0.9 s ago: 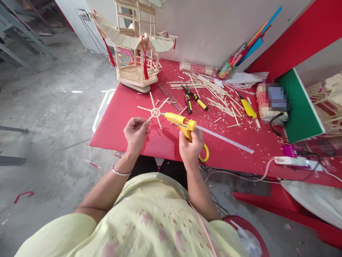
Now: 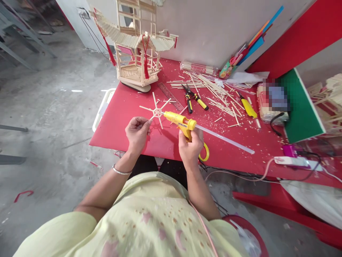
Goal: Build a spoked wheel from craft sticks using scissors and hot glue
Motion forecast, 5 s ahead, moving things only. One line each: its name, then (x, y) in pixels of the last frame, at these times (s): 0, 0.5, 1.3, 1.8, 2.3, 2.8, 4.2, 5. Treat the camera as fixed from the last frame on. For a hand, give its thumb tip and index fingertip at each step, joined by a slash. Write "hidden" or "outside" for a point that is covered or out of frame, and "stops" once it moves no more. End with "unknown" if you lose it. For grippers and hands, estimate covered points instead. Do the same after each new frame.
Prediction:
yellow hot glue gun: (181, 122) (176, 124) (179, 125) (222, 129) (224, 127) stops
spoked stick wheel: (158, 112) (158, 114) (155, 113) (157, 120) (157, 121) (157, 118) stops
scissors with red and yellow handles: (199, 146) (199, 146) (199, 146) (199, 146) (199, 146) (199, 146) (199, 146) (190, 134)
long craft stick: (182, 111) (182, 111) (182, 111) (182, 111) (182, 111) (180, 112) (178, 97) (178, 97)
short stick piece: hidden hidden hidden (157, 102) (157, 102) (157, 102) (153, 98) (150, 97)
left hand: (153, 120)/(147, 123) (153, 121)/(147, 124) (151, 121)/(145, 124) (150, 126)/(148, 126) (151, 126)/(148, 126) (150, 111)/(152, 108) (153, 97)/(153, 98) (153, 97)/(151, 99)
right hand: (183, 131)/(184, 129) (180, 133)/(179, 129) (182, 134)/(183, 131) (216, 139)/(222, 135) (226, 135)/(230, 132) (178, 122)/(174, 122) (174, 121)/(171, 117) (198, 150)/(199, 136)

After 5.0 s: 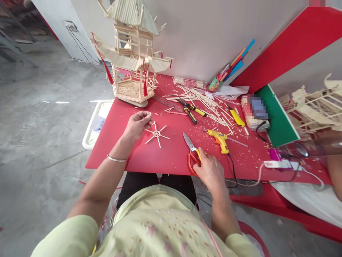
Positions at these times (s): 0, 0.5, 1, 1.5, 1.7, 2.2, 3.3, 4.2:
scissors with red and yellow handles: (193, 151) (174, 134) (168, 132) (169, 134) (170, 136) (180, 135) (171, 136) (171, 136)
short stick piece: (151, 116) (160, 123) (160, 124) (160, 126) (162, 127) (165, 124) (159, 120) (161, 124)
left hand: (154, 116)/(151, 117) (166, 122)/(163, 124) (163, 125)/(163, 126) (162, 128)/(164, 129) (164, 129)/(166, 131) (168, 125)/(165, 124) (162, 123)/(161, 122) (164, 126)/(163, 126)
right hand: (199, 163)/(198, 148) (168, 139)/(174, 128) (163, 139)/(170, 127) (163, 141)/(170, 129) (164, 142)/(170, 132) (174, 138)/(180, 132) (165, 141)/(173, 131) (165, 140)/(170, 131)

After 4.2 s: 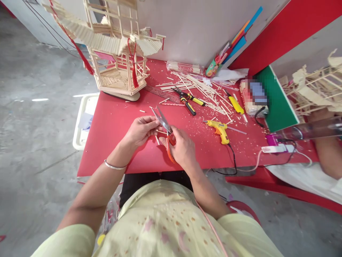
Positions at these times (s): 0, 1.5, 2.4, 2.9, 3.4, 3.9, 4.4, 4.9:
yellow hot glue gun: (220, 129) (220, 129) (220, 129) (220, 129) (220, 129) (220, 129) (220, 128) (217, 122)
scissors with red and yellow handles: (170, 133) (173, 133) (169, 133) (171, 129) (180, 122) (185, 130) (190, 140) (190, 140)
short stick piece: (158, 121) (161, 121) (159, 121) (163, 117) (167, 108) (158, 110) (157, 117) (149, 120)
left hand: (162, 122)/(160, 122) (161, 122)/(160, 122) (163, 121)/(160, 121) (167, 116)/(164, 116) (172, 110)/(167, 108) (161, 113)/(157, 111) (159, 117)/(156, 117) (151, 123)/(149, 126)
right hand: (163, 138)/(168, 127) (167, 138)/(170, 129) (161, 138)/(168, 127) (165, 131)/(170, 125) (173, 125)/(180, 116) (181, 134)/(189, 124) (222, 135)/(226, 127) (217, 132)/(220, 125)

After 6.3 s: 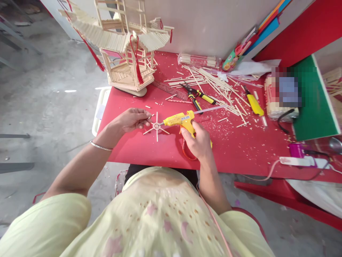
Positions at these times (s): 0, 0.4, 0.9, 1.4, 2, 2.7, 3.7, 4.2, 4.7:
yellow hot glue gun: (182, 121) (179, 117) (178, 117) (174, 116) (169, 115) (169, 115) (170, 115) (171, 115) (174, 115)
right hand: (184, 129)/(185, 126) (176, 126)/(184, 120) (176, 126)/(184, 119) (171, 125)/(181, 118) (172, 123)/(176, 117) (173, 123)/(176, 117) (175, 123)/(177, 118) (176, 123)/(178, 117) (179, 123)/(181, 118)

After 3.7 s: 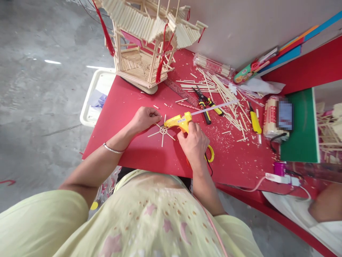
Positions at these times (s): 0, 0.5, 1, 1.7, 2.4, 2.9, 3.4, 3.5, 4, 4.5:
yellow hot glue gun: (181, 121) (182, 122) (185, 122) (222, 138) (224, 141) stops
short stick piece: (161, 118) (161, 118) (161, 118) (161, 120) (164, 125) stops
left hand: (161, 119)/(159, 120) (161, 119)/(159, 120) (161, 120)/(160, 121) (164, 122)/(160, 124) (164, 125)/(161, 127) stops
right hand: (185, 131)/(187, 126) (186, 131)/(189, 125) (189, 132)/(191, 127) (218, 143)/(228, 143) (166, 142)/(166, 142) stops

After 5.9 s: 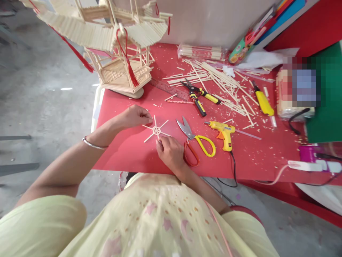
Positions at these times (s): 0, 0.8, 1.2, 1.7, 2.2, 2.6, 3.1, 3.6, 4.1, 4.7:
spoked stick wheel: (157, 131) (161, 158) stops
scissors with red and yellow handles: (193, 139) (193, 139) (193, 139) (193, 139) (193, 139) (193, 139) (192, 141) (190, 138) (189, 139) (185, 143)
short stick piece: (146, 110) (146, 110) (145, 110) (146, 111) (149, 117) (166, 129) (171, 130) (171, 127) (168, 127) (169, 129)
left hand: (151, 122)/(151, 123) (139, 121)/(138, 121) (141, 112)/(143, 109) (146, 113)/(145, 114) (148, 119)/(146, 116) (166, 130)/(162, 131) (172, 132)/(167, 130) (170, 131)/(167, 129) (170, 131)/(168, 126) (172, 134)/(169, 130)
right hand: (159, 142)/(160, 142) (177, 147)/(176, 144) (173, 149)/(171, 144) (177, 147)/(175, 143) (179, 146)/(176, 143) (181, 144)/(180, 136) (196, 156)/(196, 137) (194, 150)/(198, 133) (194, 148)/(197, 134) (178, 149)/(184, 136)

